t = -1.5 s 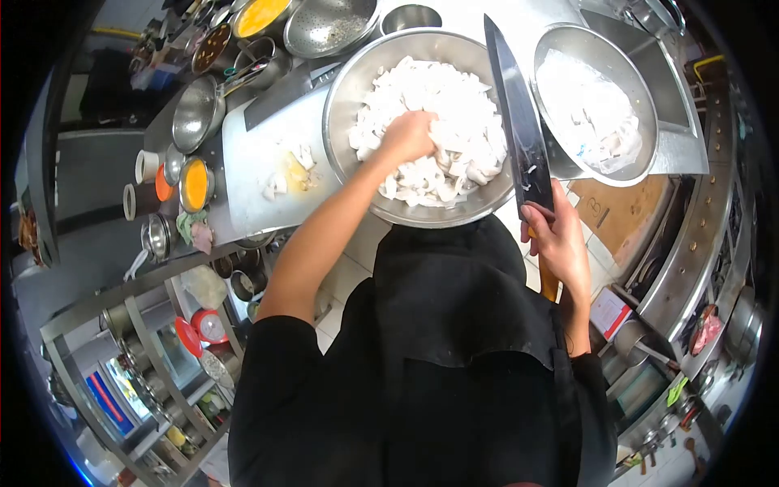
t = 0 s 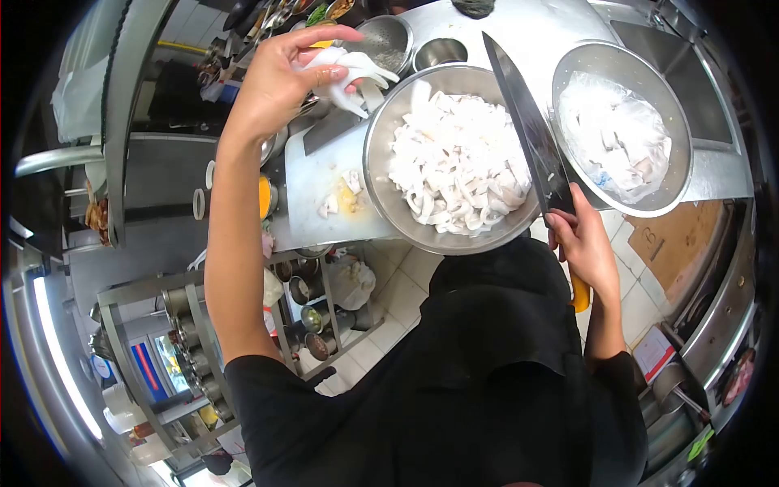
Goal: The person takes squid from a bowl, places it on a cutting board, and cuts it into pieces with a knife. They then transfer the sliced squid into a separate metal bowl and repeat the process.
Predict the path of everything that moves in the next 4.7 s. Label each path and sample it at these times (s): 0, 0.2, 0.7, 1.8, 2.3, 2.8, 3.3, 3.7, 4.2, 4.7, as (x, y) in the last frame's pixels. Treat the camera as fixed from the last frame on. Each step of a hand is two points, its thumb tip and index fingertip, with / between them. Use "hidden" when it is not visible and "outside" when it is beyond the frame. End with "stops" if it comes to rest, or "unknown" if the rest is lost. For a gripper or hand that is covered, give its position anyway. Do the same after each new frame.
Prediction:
long knife with orange handle: (545, 168) (563, 172) (578, 177) (513, 214) (401, 240) (415, 242) (558, 206) (685, 225) (702, 228) (653, 155)
large white squid piece: hidden hidden hidden hidden hidden hidden hidden hidden (597, 112) (461, 109)
bunch of cut squid strips: (353, 75) (370, 63) (365, 47) hidden hidden hidden hidden hidden hidden hidden
small squid offcuts: (329, 206) (329, 206) (329, 206) hidden (325, 198) (367, 185) (380, 150) hidden hidden hidden
left hand: (345, 70)/(360, 35) (349, 46)/(364, 24) (321, 26)/(326, 15) (320, 167)/(326, 148) (338, 206)/(336, 193) (370, 187)/(366, 174) (396, 162)/(396, 134) (595, 137)/(595, 134) (609, 132)/(591, 96) (447, 91)/(455, 80)
right hand: (551, 217)/(557, 187) (568, 220)/(575, 189) (579, 225)/(585, 196) (501, 256)/(515, 232) (396, 281)/(406, 255) (404, 287)/(419, 261) (547, 256)/(557, 236) (676, 262)/(682, 243) (691, 260)/(695, 243) (645, 209)/(648, 175)

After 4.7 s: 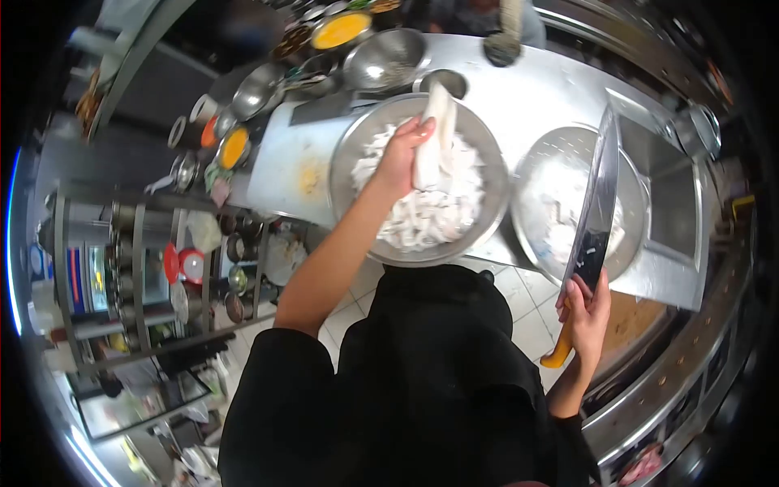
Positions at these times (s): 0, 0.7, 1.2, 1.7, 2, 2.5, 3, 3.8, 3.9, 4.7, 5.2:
long knife with orange handle: (594, 237) (301, 212) (290, 202) (297, 199) (301, 201) (296, 188) (294, 201) (297, 207) (294, 207) (294, 232) (278, 194)
large white squid piece: (435, 140) (289, 177) (284, 167) (291, 163) (297, 168) (281, 166) (300, 176) (291, 179) (295, 187) stops
left hand: (429, 120)/(441, 113) (269, 179)/(268, 161) (259, 143)/(260, 139) (269, 141)/(268, 134) (277, 147)/(278, 141) (251, 170)/(254, 169) (276, 155)/(276, 148) (261, 178)/(261, 166) (250, 182)/(250, 168) (273, 172)/(274, 164) (272, 171)/(272, 163)
right hand: (568, 280)/(583, 253) (297, 236)/(307, 225) (281, 225)/(299, 211) (295, 220)/(303, 207) (298, 222)/(308, 208) (291, 211)/(304, 198) (294, 220)/(296, 210) (295, 226)/(302, 215) (292, 223)/(298, 212) (293, 254)/(297, 243) (280, 204)/(282, 196)

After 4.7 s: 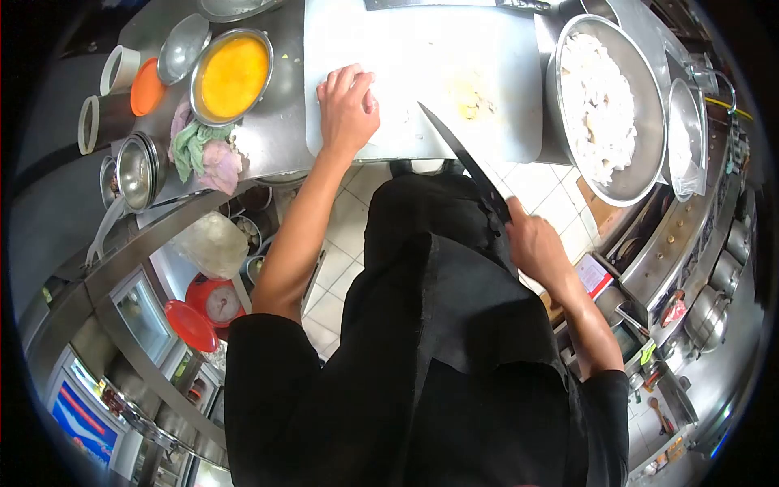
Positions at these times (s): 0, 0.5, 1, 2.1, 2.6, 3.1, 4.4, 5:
long knife with orange handle: (487, 190) (441, 130) (473, 174) (472, 156) (404, 125) (432, 155) (418, 111) (475, 118)
large white squid piece: (392, 107) (392, 107) (392, 107) (392, 107) (392, 107) (392, 107) (356, 102) (356, 92)
left hand: (369, 91)/(374, 77) (370, 90)/(373, 75) (366, 95)/(368, 81) (355, 97)/(358, 83) (356, 95)/(355, 78) (354, 96)/(354, 77) (328, 85)/(327, 69) (319, 90)/(314, 69)
right hand: (511, 225)/(513, 206) (464, 150)/(461, 134) (493, 200)/(495, 180) (482, 184)/(489, 165) (429, 146)/(423, 130) (452, 181)/(451, 167) (435, 125)/(432, 103) (490, 144)/(497, 123)

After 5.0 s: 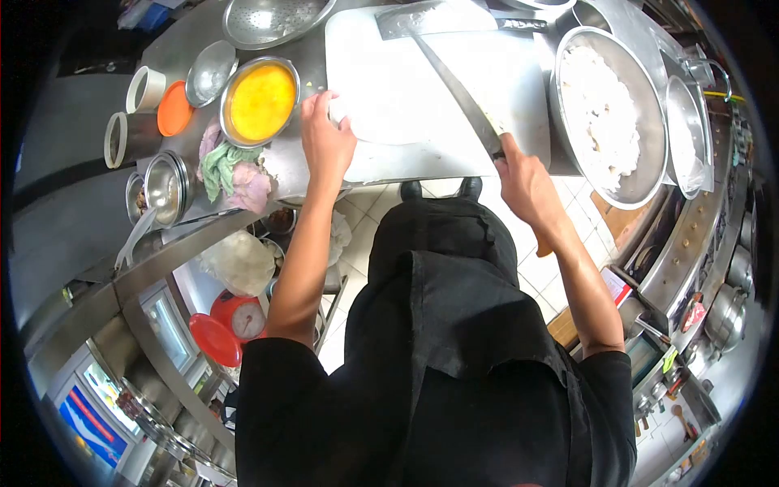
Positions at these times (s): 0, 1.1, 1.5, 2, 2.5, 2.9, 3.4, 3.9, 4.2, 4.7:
long knife with orange handle: (487, 136) (491, 149) (562, 243) (591, 282) (606, 304) (614, 316) (628, 329) (628, 322) (618, 325) (634, 350)
left hand: (344, 116)/(339, 95) (382, 127)/(388, 113) (410, 138)/(418, 120) (415, 182)/(422, 166) (446, 198)/(454, 183) (464, 192)/(472, 179) (483, 188)/(491, 176) (479, 184)/(486, 171) (473, 183)/(480, 170) (453, 178)/(460, 164)
right hand: (502, 159)/(507, 139) (507, 191)/(503, 160) (534, 291)/(529, 260) (560, 358)/(567, 354) (559, 359)/(564, 355) (564, 358)/(568, 355) (568, 364)/(573, 361) (571, 357)/(576, 353) (567, 359)/(571, 356) (570, 372)/(575, 369)

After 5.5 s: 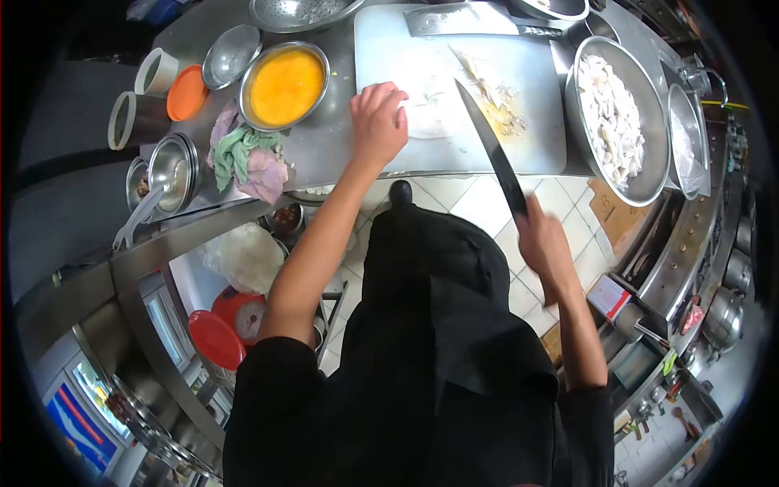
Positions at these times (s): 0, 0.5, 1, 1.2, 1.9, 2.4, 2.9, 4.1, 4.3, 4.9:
long knife with orange handle: (510, 185) (483, 196) (507, 161) (461, 153) (479, 171) (434, 135) (468, 199) (552, 115) (546, 133) (470, 152)
large white squid piece: (421, 114) (421, 114) (421, 114) (421, 114) (421, 114) (421, 114) (421, 114) (381, 118) (391, 111) (407, 92)
left hand: (400, 108)/(406, 94) (397, 106)/(404, 93) (397, 110)/(399, 93) (398, 111)/(399, 91) (388, 116)/(393, 100) (391, 114)/(392, 99) (384, 120)/(388, 107) (374, 109)/(366, 90) (385, 109)/(382, 101) (406, 89)/(414, 76)
right hand: (520, 218)/(526, 198) (499, 227)/(502, 210) (516, 184)/(524, 173) (485, 180)/(480, 162) (494, 198)/(497, 182) (451, 155)/(451, 143) (485, 229)/(489, 212) (552, 139)/(563, 126) (545, 156)/(552, 141) (482, 172)/(487, 158)

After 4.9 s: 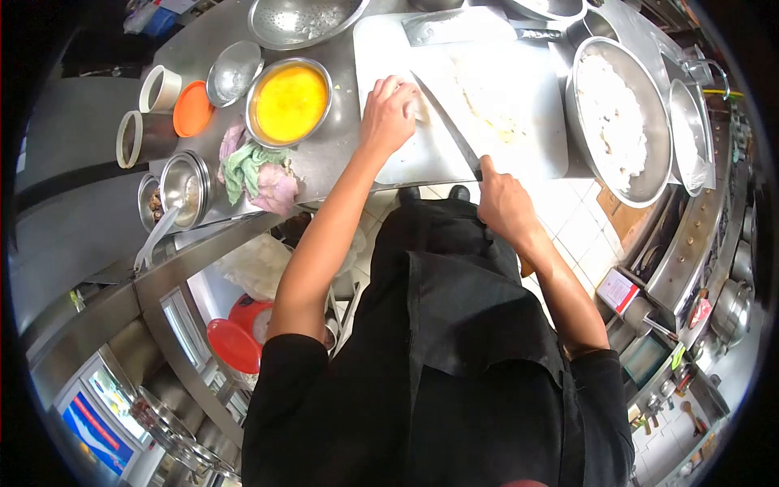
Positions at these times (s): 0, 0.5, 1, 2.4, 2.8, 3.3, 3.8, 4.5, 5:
long knife with orange handle: (472, 163) (441, 129) (486, 150) (575, 217) (640, 195) (680, 196) (659, 206) (672, 202) (685, 200)
left hand: (408, 103)/(415, 89) (408, 97)/(413, 84) (393, 102)/(394, 91) (486, 104)/(490, 83) (491, 82)/(496, 76) (526, 48)/(530, 33) (507, 92)/(512, 83) (494, 102)/(492, 94) (619, 115)/(609, 91)
right hand: (484, 182)/(488, 169) (452, 143)/(451, 130) (489, 169)/(497, 149) (576, 250)/(577, 245) (642, 227)/(641, 211) (681, 224)/(678, 214) (660, 226)/(658, 213) (675, 223)/(672, 211) (689, 223)/(687, 208)

